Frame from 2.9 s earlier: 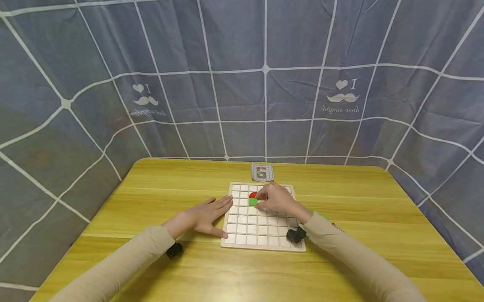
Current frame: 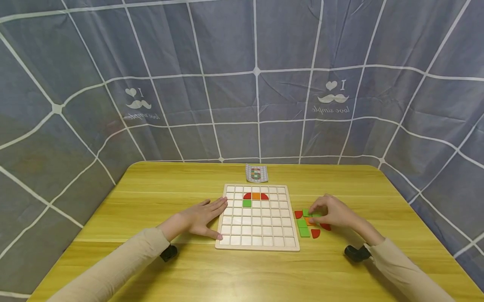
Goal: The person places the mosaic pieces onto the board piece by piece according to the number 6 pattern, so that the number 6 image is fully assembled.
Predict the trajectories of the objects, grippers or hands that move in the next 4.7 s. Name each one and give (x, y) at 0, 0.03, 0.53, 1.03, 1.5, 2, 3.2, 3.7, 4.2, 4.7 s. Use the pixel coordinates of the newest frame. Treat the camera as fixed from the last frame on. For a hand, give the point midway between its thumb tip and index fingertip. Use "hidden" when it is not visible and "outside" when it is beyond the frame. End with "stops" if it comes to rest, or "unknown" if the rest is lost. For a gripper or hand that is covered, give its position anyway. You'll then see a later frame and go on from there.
orange square tile: (309, 221) (309, 221) (309, 221) (309, 220) (309, 219) (309, 217) (281, 209) (266, 209) (254, 206) (249, 209)
right hand: (307, 219) (307, 220) (310, 224) (309, 223) (307, 223) (307, 220) (278, 212) (263, 211) (250, 209) (246, 212)

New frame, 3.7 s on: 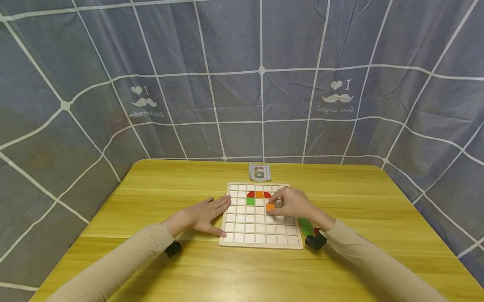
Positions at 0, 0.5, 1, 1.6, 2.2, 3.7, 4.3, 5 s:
orange square tile: (270, 207) (258, 205) (253, 207) (251, 209) stops
right hand: (267, 209) (254, 207) (250, 210) (248, 212) (247, 213) (278, 204) (296, 205) (306, 210)

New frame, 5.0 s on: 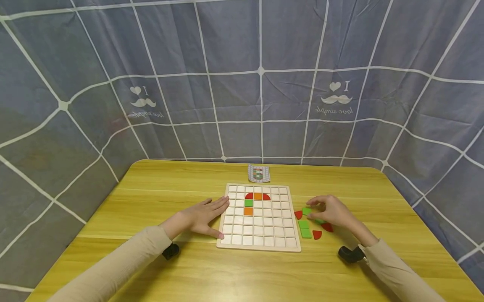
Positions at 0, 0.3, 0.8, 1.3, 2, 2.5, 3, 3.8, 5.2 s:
green square tile: (307, 211) (307, 211) (307, 211) (306, 212) (306, 211) (304, 206) (294, 203) (273, 205) (258, 212)
right hand: (305, 212) (304, 213) (304, 213) (305, 214) (305, 213) (304, 208) (293, 205) (272, 207) (256, 214)

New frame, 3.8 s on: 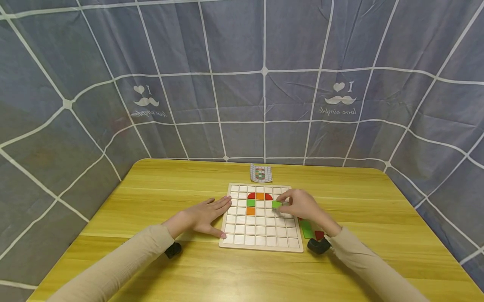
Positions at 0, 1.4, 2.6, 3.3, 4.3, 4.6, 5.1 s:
green square tile: (276, 205) (261, 212) stops
right hand: (274, 207) (258, 213) (276, 207) (294, 209) (297, 215) stops

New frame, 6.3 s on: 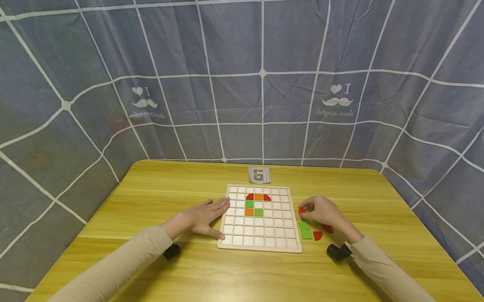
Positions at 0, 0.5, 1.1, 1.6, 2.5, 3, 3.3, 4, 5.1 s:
red quarter-circle tile: (302, 210) (297, 206) (282, 206) (273, 207) (268, 211) stops
right hand: (298, 213) (292, 209) (277, 209) (268, 211) (263, 214) (263, 215) (264, 215) (276, 211) (313, 219)

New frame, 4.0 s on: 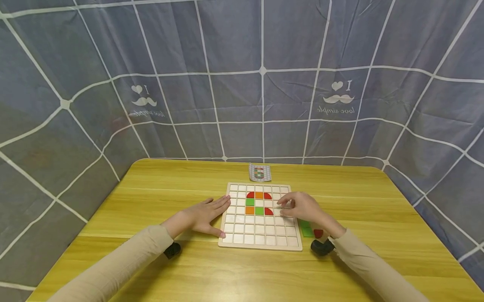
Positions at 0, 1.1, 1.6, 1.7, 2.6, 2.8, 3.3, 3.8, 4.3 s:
green square tile: hidden (320, 218) (320, 218) (320, 217) (315, 214) (315, 214) (313, 214) (307, 211) (295, 210)
right hand: (277, 210) (314, 218) (316, 219) (315, 218) (311, 215) (313, 217) (311, 216) (305, 213) (294, 213)

